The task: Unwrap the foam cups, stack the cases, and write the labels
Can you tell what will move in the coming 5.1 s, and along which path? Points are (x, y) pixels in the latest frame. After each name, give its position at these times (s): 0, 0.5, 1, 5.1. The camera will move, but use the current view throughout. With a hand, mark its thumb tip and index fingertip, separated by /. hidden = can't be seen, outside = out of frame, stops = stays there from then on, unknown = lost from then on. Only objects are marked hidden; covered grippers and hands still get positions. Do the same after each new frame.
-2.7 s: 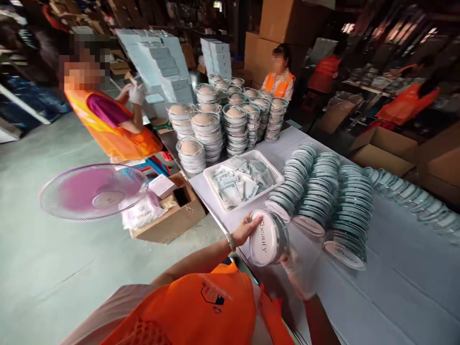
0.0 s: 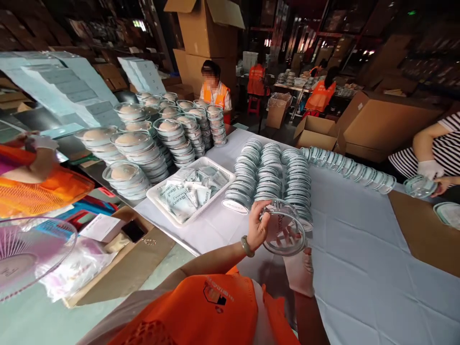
clear round plastic cases with Sbeauty label: (282, 228) (285, 242) (286, 252) outside
left hand: (267, 212)/(272, 204) (284, 206)/(286, 216) (274, 232)/(277, 228) unknown

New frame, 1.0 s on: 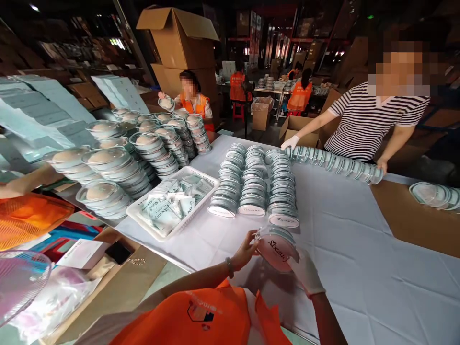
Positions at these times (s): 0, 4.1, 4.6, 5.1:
clear round plastic cases with Sbeauty label: (277, 249) outside stops
right hand: (286, 254)/(285, 246) outside unknown

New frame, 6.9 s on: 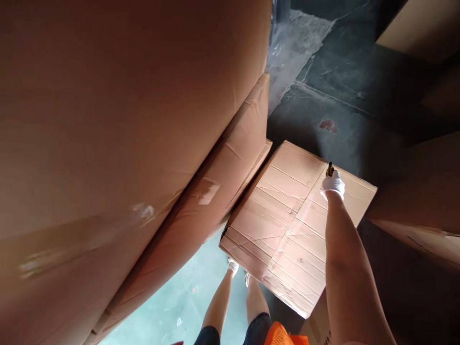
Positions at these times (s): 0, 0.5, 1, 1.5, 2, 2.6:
yellow and black utility knife: (330, 172) (322, 179) (303, 212) (293, 231) (298, 213) (280, 250)
right hand: (328, 177)/(330, 174) (319, 184)/(322, 182) (302, 218)/(302, 215) (293, 237)/(295, 230) (296, 222)/(299, 216) (276, 259)/(280, 255)

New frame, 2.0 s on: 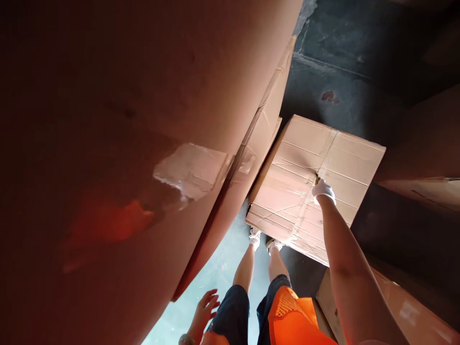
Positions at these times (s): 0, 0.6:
yellow and black utility knife: (317, 181) (304, 216)
right hand: (317, 189)/(318, 184) (302, 223)/(304, 221)

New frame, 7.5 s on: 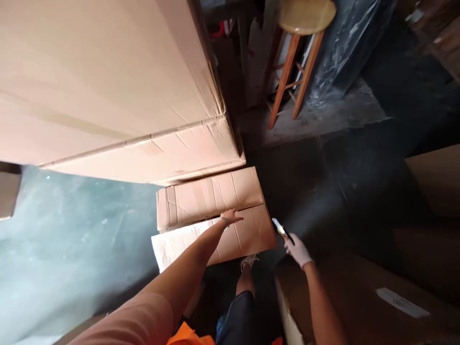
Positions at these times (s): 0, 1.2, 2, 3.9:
yellow and black utility knife: (283, 232) (271, 206) (270, 201) hidden
left hand: (244, 217)/(239, 212) (242, 203)/(254, 198) (243, 204)/(250, 200) outside
right hand: (284, 236)/(284, 239) (268, 207)/(271, 209) (270, 205)/(273, 208) unknown

